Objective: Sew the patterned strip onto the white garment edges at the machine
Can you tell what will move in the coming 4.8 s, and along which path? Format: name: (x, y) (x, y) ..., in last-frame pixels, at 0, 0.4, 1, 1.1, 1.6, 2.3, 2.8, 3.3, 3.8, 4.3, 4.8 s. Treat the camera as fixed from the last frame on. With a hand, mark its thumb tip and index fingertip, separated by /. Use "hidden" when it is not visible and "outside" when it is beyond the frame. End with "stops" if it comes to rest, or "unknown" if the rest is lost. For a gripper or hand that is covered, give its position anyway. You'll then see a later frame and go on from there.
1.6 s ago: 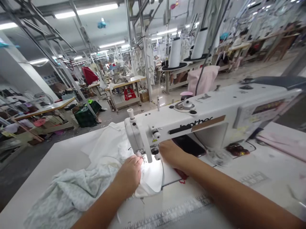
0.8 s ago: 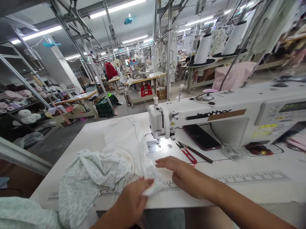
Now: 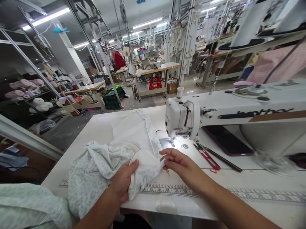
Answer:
white garment with pale green patterned strip: (112, 172) (112, 153) (88, 159) (88, 158) (118, 205) (84, 213) hidden (115, 195) (112, 199) (122, 180) (123, 193)
left hand: (141, 162)/(144, 163) (129, 120)/(129, 127) (72, 141)/(70, 139) (85, 164)/(84, 153) (125, 173)/(129, 167) (53, 104)/(18, 131) unknown
right hand: (163, 159)/(159, 154) (163, 159)/(158, 151) (122, 178)/(112, 163) (123, 170)/(117, 158) (147, 194)/(142, 177) (144, 185)/(133, 170) unknown

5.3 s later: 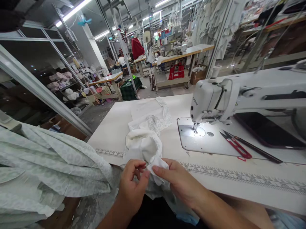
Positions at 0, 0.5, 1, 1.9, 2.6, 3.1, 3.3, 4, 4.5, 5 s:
white garment with pale green patterned strip: (146, 156) (147, 156) (146, 155) (162, 166) (165, 163) (165, 164) (167, 168) (155, 156) (150, 156) (150, 156)
left hand: (146, 169)/(145, 165) (145, 176)/(153, 177) (148, 174)/(152, 178) (176, 153)/(169, 162) (178, 161)/(169, 170) (177, 164)/(167, 142) (164, 161)/(162, 140) (159, 151)/(162, 152) (164, 163)/(165, 169) (154, 163)/(159, 163)
right hand: (153, 167)/(147, 167) (151, 169)/(151, 169) (150, 169)/(154, 173) (179, 153)/(176, 151) (192, 155)/(181, 148) (186, 155)/(175, 150) (182, 158)/(177, 159) (172, 158)/(170, 161) (168, 160)/(163, 158) (165, 172)/(160, 172)

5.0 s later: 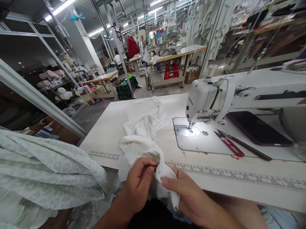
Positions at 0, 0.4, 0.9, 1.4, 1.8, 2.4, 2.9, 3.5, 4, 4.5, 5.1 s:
white garment with pale green patterned strip: (146, 159) (143, 160) (142, 159) (145, 157) (147, 155) (158, 164) (156, 162) (155, 168) (149, 162) (148, 163) (147, 164)
left hand: (150, 165)/(155, 166) (148, 177)/(149, 173) (147, 175)/(148, 181) (147, 173)/(155, 178) (148, 176)/(150, 176) (173, 147)/(168, 160) (177, 152)/(174, 157) (184, 171)/(184, 165) (177, 164)/(176, 173) (178, 167)/(176, 171) (180, 172)/(183, 173)
right hand: (161, 176)/(156, 175) (153, 174)/(151, 173) (150, 172)/(154, 179) (153, 172)/(156, 177) (154, 177)/(166, 186) (181, 153)/(175, 149) (189, 156)/(181, 155) (184, 167)/(186, 168) (182, 174)/(183, 173) (245, 140)/(228, 133) (205, 193)/(181, 174)

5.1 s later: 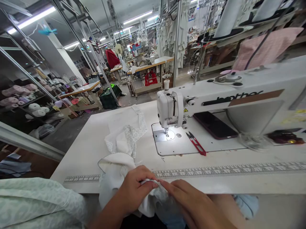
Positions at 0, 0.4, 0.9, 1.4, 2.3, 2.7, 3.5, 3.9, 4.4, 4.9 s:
white garment with pale green patterned strip: (124, 181) (125, 185) (124, 183) (124, 182) (124, 183) (124, 183) (126, 181) (126, 181) (111, 172) (126, 136)
long dark pointed awl: hidden hidden hidden hidden hidden hidden (244, 154) (228, 153) stops
left hand: (156, 182)/(159, 183) (156, 184)/(158, 183) (159, 187)/(159, 188) (160, 185)/(157, 185) (155, 182)/(157, 183) (158, 186)/(157, 188) (156, 183)/(160, 187) (147, 183)/(155, 185) (142, 189)/(105, 173) (85, 130)/(87, 113)
right hand: (179, 200)/(156, 185) (180, 203)/(159, 187) (175, 201)/(155, 187) (173, 193)/(158, 182) (185, 199)/(163, 187) (176, 196)/(159, 185) (211, 140)/(197, 137) (166, 163)/(154, 143) (104, 129)/(98, 133) unknown

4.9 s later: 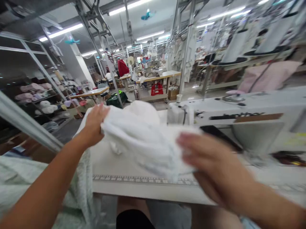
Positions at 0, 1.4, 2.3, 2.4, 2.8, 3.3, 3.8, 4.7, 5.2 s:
left hand: (101, 129)/(105, 115) (173, 153)/(178, 152) (176, 157)/(175, 149) (177, 156)/(176, 149) (174, 151)/(174, 150) (174, 151)/(176, 146) (175, 152)/(176, 145) (173, 147)/(175, 150) (176, 155)/(177, 150)

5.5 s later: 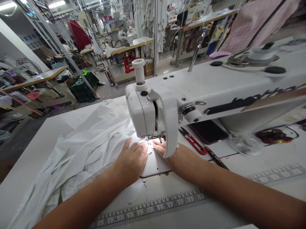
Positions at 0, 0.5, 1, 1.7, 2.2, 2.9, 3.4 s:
white garment with pale green patterned strip: (84, 153) (84, 155) (82, 152) (80, 146) (81, 143) (84, 146) (86, 161)
left hand: (147, 156)/(150, 148) (146, 155)/(149, 152) (143, 158)/(152, 153) (142, 148)/(148, 146) (139, 146)/(144, 150) (141, 146)/(146, 145) (127, 183)/(136, 185)
right hand: (162, 152)/(154, 155) (162, 156)/(150, 151) (167, 158)/(155, 151) (160, 149)/(153, 152) unknown

